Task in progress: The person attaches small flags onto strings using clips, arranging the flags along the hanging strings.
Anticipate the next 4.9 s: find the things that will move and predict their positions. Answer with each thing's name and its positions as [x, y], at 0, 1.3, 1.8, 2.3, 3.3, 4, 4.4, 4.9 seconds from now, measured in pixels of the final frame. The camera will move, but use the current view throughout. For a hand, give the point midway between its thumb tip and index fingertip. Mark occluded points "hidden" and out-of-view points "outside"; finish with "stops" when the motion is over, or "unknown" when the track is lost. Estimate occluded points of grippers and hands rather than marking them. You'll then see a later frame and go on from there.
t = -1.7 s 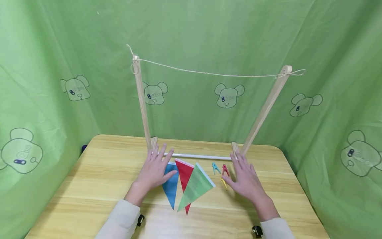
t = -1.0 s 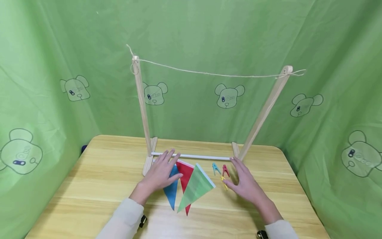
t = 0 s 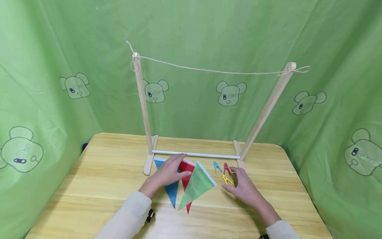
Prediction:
left hand: [198, 162] [210, 163] [212, 164] [211, 164] [210, 166] stops
right hand: [235, 175] [235, 183] stops

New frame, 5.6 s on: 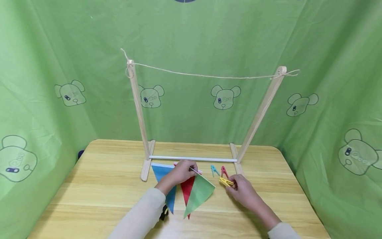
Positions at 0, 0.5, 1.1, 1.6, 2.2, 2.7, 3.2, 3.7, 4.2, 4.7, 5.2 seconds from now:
green triangular flag: [200, 190] [202, 190] [205, 190] [205, 189] [205, 185] [205, 178] [206, 168] [207, 158] [207, 155] [209, 150] [213, 144]
yellow clothespin: [226, 181] [228, 178] [231, 175] [231, 173] [232, 170] [233, 164] [235, 157] [239, 150] [242, 144] [245, 138] [249, 131]
left hand: [206, 172] [206, 172] [206, 172] [208, 172] [209, 167] [210, 161] [209, 154] [210, 147] [210, 142] [212, 136] [215, 130]
right hand: [237, 183] [239, 180] [242, 177] [242, 175] [242, 171] [244, 165] [246, 158] [250, 151] [254, 145] [257, 139] [261, 131]

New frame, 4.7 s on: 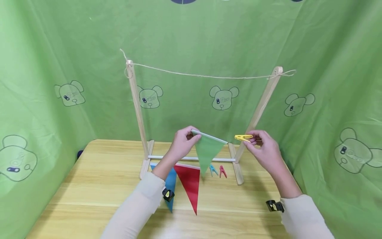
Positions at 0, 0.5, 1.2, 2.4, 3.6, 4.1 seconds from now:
green triangular flag: [208, 149] [211, 143] [214, 135] [225, 129] [235, 115] [239, 111]
yellow clothespin: [243, 137] [247, 130] [252, 118] [263, 92] [268, 71] [267, 70]
left hand: [210, 135] [213, 130] [214, 121] [225, 112] [234, 100] [238, 95]
right hand: [255, 138] [259, 131] [263, 118] [276, 94] [281, 73] [281, 70]

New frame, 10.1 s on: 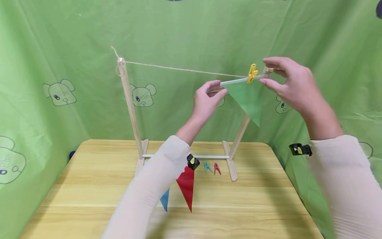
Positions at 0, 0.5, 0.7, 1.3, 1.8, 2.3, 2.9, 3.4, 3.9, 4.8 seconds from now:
left hand: [232, 87] [227, 92] [225, 96] [212, 106] [204, 117] [198, 131] [191, 142] [187, 148] [185, 155] [183, 161]
right hand: [270, 72] [272, 85] [272, 91] [266, 110] [258, 124] [246, 137] [238, 147] [233, 153] [230, 159] [226, 165]

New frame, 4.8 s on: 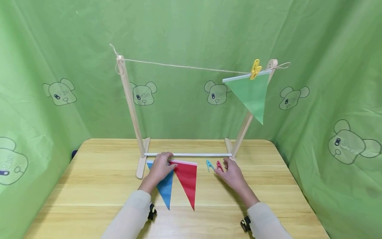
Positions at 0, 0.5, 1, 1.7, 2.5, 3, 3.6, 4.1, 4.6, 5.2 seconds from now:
red clothespin: [219, 166] [220, 165] [220, 165] [219, 165] [219, 165] [219, 165] [219, 166] [220, 166] [221, 164] [224, 159]

